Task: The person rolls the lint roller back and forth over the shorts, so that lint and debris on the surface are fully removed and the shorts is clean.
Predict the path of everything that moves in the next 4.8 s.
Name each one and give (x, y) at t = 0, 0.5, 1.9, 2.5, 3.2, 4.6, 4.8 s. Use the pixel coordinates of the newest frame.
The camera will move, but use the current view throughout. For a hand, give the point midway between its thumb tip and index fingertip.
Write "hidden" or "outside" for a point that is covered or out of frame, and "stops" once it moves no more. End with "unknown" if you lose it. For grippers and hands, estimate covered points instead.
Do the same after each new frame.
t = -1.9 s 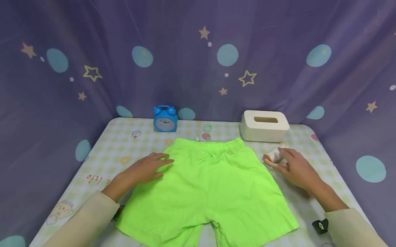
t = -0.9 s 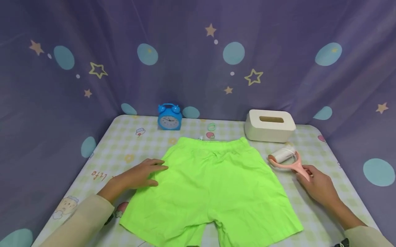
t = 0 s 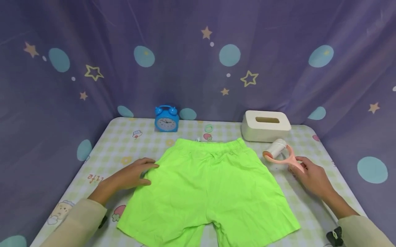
pink-handled lint roller: (280, 151) (248, 148) (178, 148) (178, 149) (190, 150) (217, 152) (222, 152)
right hand: (288, 163) (257, 154) (186, 149) (187, 149) (198, 150) (227, 152) (232, 152)

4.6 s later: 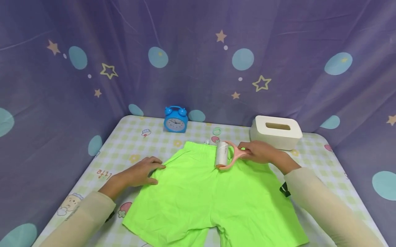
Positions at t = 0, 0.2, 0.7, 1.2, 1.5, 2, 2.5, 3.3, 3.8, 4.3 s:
pink-handled lint roller: (226, 155) (231, 156) (247, 158) (260, 160) (270, 162) (266, 162) (264, 162) (247, 161) (226, 161) (212, 161)
right hand: (235, 155) (240, 156) (256, 158) (270, 161) (281, 163) (276, 163) (274, 162) (258, 160) (236, 160) (221, 160)

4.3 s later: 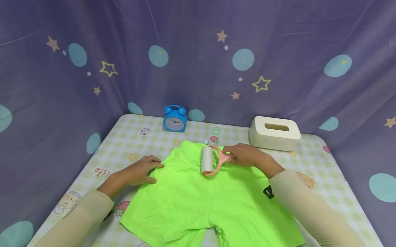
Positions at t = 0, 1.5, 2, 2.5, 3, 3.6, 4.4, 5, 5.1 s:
pink-handled lint roller: (211, 161) (172, 159) (170, 158) (172, 161) (178, 163) (184, 165) (207, 169) (222, 171) (227, 172)
right hand: (220, 160) (181, 160) (178, 158) (180, 163) (187, 165) (193, 168) (218, 172) (233, 173) (238, 173)

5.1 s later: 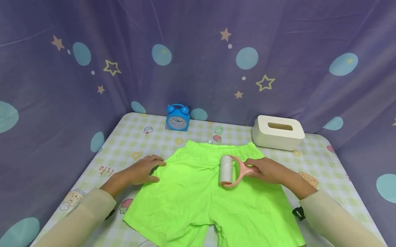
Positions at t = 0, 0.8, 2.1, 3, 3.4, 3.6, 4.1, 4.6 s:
pink-handled lint roller: (230, 171) (259, 175) (289, 184) (268, 183) (260, 180) (260, 180) (247, 180) (234, 179)
right hand: (241, 172) (271, 177) (303, 185) (279, 183) (271, 181) (270, 180) (258, 179) (244, 178)

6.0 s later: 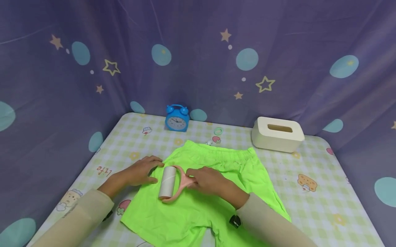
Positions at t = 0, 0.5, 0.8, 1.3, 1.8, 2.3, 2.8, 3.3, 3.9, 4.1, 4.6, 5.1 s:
pink-handled lint roller: (172, 183) (168, 183) (166, 183) (161, 183) (154, 182) (158, 183) (169, 184) (183, 187) (205, 191) (213, 193) (224, 195) (243, 200)
right hand: (185, 184) (180, 184) (177, 183) (172, 182) (165, 184) (169, 186) (181, 188) (194, 189) (217, 194) (225, 195) (234, 198) (255, 203)

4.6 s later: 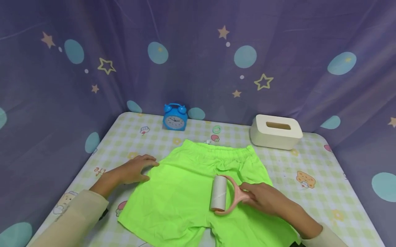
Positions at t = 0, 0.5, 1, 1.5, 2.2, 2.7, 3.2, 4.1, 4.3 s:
pink-handled lint roller: (223, 194) (243, 199) (264, 202) (287, 204) (291, 205) (277, 203) (262, 203) (228, 205) (219, 207)
right hand: (234, 197) (255, 202) (277, 205) (301, 210) (307, 210) (292, 207) (275, 204) (240, 204) (231, 205)

